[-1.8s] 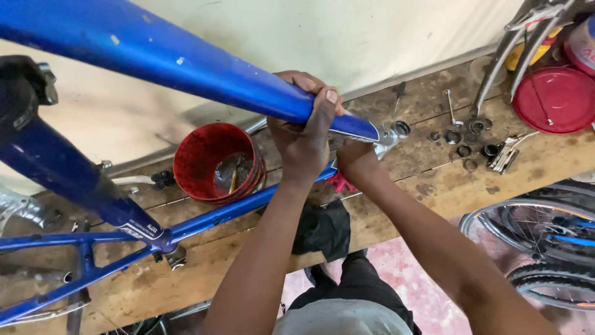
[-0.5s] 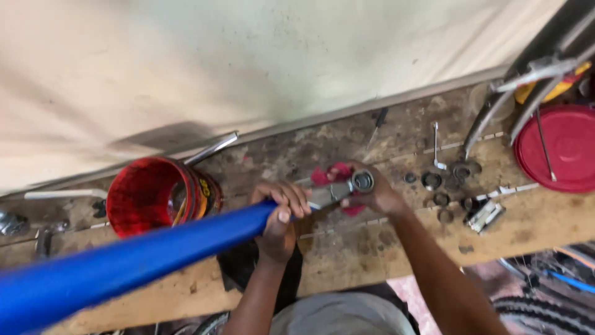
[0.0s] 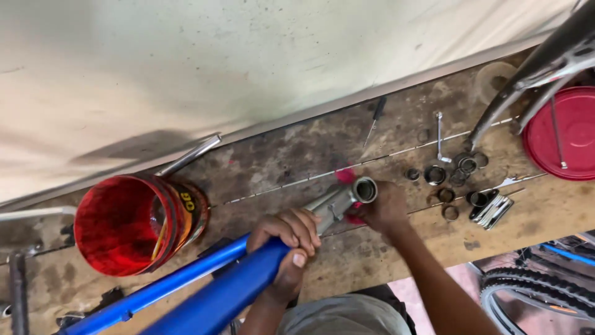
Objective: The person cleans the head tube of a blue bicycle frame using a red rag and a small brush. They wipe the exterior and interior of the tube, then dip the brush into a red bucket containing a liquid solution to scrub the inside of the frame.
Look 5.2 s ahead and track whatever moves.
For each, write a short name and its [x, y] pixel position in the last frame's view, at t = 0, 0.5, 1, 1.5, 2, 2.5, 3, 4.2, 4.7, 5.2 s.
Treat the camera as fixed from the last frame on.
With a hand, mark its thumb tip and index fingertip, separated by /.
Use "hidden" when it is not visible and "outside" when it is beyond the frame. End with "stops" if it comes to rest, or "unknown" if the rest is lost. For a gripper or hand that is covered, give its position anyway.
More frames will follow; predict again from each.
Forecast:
blue bicycle frame: [214, 300] [292, 311] [287, 330] outside outside outside outside outside outside outside
red rag: [351, 194] [354, 176] [304, 216] [320, 218] [364, 189] [372, 218] [391, 221] [381, 186] [414, 189] [388, 182]
left hand: [303, 251]/[291, 244] [335, 297]/[324, 294] [309, 296]/[321, 301] [332, 309]/[319, 314] [337, 302]/[320, 313] [351, 325]/[338, 313] [330, 293]/[316, 282] [322, 270]/[309, 262] [311, 273]/[297, 265] [314, 269]/[299, 260]
right hand: [345, 213]/[361, 193] [373, 191]/[360, 179] [315, 221]/[307, 215] [328, 220]/[333, 225] [359, 171]/[358, 180] [364, 190]/[367, 191] [396, 201]/[390, 183] [377, 191]/[383, 182] [388, 221]/[391, 217] [385, 205]/[374, 189]

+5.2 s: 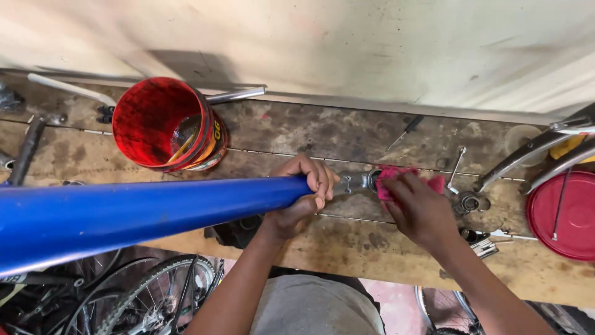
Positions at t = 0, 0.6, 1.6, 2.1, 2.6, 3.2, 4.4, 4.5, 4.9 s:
blue bicycle frame: [149, 210] [140, 214] [125, 213] [130, 207] [68, 120] [151, 11] [213, 20] stops
red rag: [398, 181] [369, 216] [392, 163] [374, 209] [368, 197] [361, 188] [353, 184] [329, 180] [220, 161]
left hand: [325, 199]/[312, 191] [326, 199]/[314, 192] [327, 198]/[314, 191] [322, 195]/[312, 188] [321, 175]/[313, 165] [323, 139]/[311, 131] [209, 126]/[262, 113] [205, 129]/[259, 118] [192, 147]/[235, 154]
right hand: [386, 200]/[383, 182] [366, 187]/[373, 189] [381, 190]/[380, 184] [384, 175]/[390, 186] [379, 169]/[385, 180] [376, 157]/[383, 175] [377, 164]/[380, 179] [354, 167]/[375, 163] [226, 170]/[231, 162]

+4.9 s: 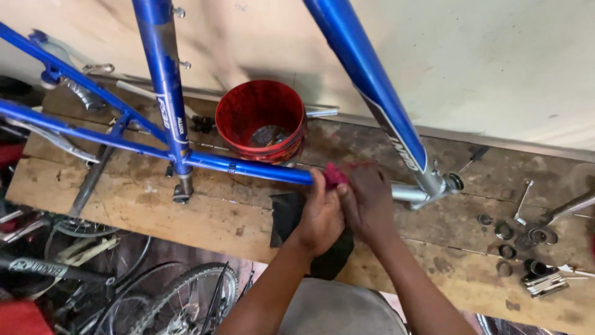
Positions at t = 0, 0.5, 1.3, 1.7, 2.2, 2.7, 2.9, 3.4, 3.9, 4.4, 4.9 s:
red rag: [335, 176] [348, 209] [374, 231] [349, 225] [349, 221] [343, 223] [343, 224] [361, 229] [361, 232] [361, 235] [365, 231]
small metal bearing ring: hidden [313, 235] [322, 222] [326, 216] [329, 213] [337, 208] [339, 207] [339, 209] [344, 211] [344, 214] [343, 216]
left hand: [313, 161]/[357, 171] [315, 202]/[319, 208] [313, 225]/[313, 225] [320, 216]/[321, 215] [334, 220]/[332, 224] [335, 209]/[338, 223] [333, 209]/[338, 219] [329, 207]/[338, 212] [337, 212]/[345, 223] [338, 226]/[338, 240] [332, 210]/[340, 221]
right hand: [340, 185]/[336, 177] [359, 182]/[351, 185] [379, 226]/[380, 224] [344, 218]/[342, 215] [340, 223]/[340, 217] [348, 230]/[339, 220] [348, 234]/[339, 222] [357, 219]/[357, 217] [357, 221]/[353, 217] [348, 236]/[355, 242] [365, 222]/[362, 213]

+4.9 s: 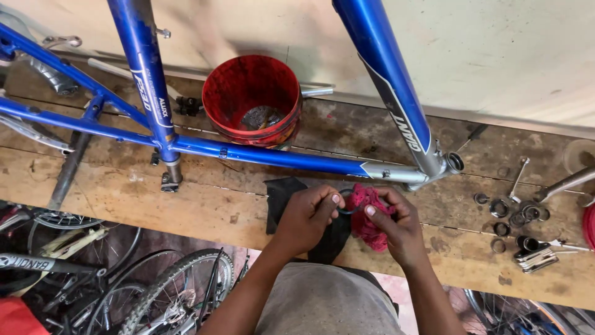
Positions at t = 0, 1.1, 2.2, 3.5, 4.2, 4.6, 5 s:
red rag: [368, 216] [355, 217] [380, 212] [394, 234] [456, 244] [467, 242] [467, 244]
small metal bearing ring: [346, 202] [341, 213] [322, 210] [342, 224] hidden hidden hidden
left hand: [335, 195]/[342, 207] [331, 206]/[333, 219] [315, 208]/[316, 209] [339, 224]/[335, 223] [383, 230]/[378, 221] [390, 236]/[383, 217] [393, 234]/[387, 222]
right hand: [368, 207]/[365, 197] [358, 206]/[353, 192] [362, 219]/[362, 212] [379, 225]/[380, 220] [442, 229]/[446, 223] [431, 235]/[434, 224] [434, 233]/[436, 221]

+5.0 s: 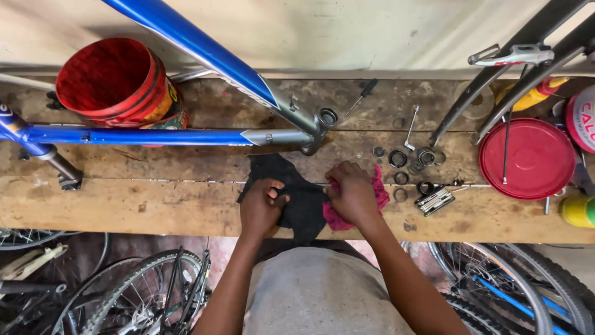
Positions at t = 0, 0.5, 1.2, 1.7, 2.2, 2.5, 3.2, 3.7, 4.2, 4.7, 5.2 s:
blue bicycle frame: [195, 45] [195, 45] [195, 45] [195, 45] [195, 45] [195, 45] [195, 45] [195, 45] [195, 45] [195, 45] [140, 9]
red rag: [357, 197] [354, 203] [365, 198] [366, 199] [341, 201] [346, 199] [312, 191] [319, 190] [349, 185] [321, 185] [337, 111]
left hand: [287, 199]/[282, 188] [288, 185]/[294, 178] [291, 188]/[293, 183] [268, 181]/[261, 179] [253, 167]/[253, 168] [315, 183]/[308, 172] [289, 155]/[313, 155] [354, 176]/[349, 188] [379, 219]/[360, 205] [312, 160]/[324, 168] [309, 148]/[290, 129]
right hand: [326, 191]/[328, 180] [329, 192]/[329, 184] [313, 194]/[319, 192] [313, 194]/[320, 191] [328, 192]/[341, 167] [351, 191]/[351, 198] [333, 212]/[323, 182] [318, 210]/[326, 198] [340, 198]/[333, 203] [325, 193]/[321, 206] [335, 126]/[334, 111]

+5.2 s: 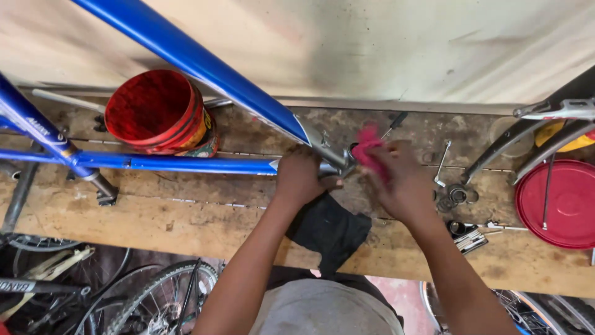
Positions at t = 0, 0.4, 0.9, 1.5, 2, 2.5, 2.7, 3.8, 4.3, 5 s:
blue bicycle frame: [191, 56] [178, 51] [178, 53] [217, 62] [232, 70] [203, 89] [164, 106] outside hidden hidden
red rag: [371, 154] [364, 159] [370, 160] [364, 177] [369, 182] [377, 196] [377, 207] outside [187, 242] outside
left hand: [338, 184]/[319, 162] [324, 168]/[316, 168] [338, 181]/[312, 168] [334, 182]/[325, 167] [331, 196]/[322, 180] [327, 210]/[318, 194] [317, 236]/[317, 202] outside/[70, 270] outside outside
right hand: [368, 168]/[368, 153] [357, 158]/[356, 151] [359, 163]/[376, 162] [334, 167]/[347, 161] [349, 177]/[360, 163] [351, 194]/[365, 175] [343, 206]/[359, 193] outside [167, 242]/[175, 194] outside

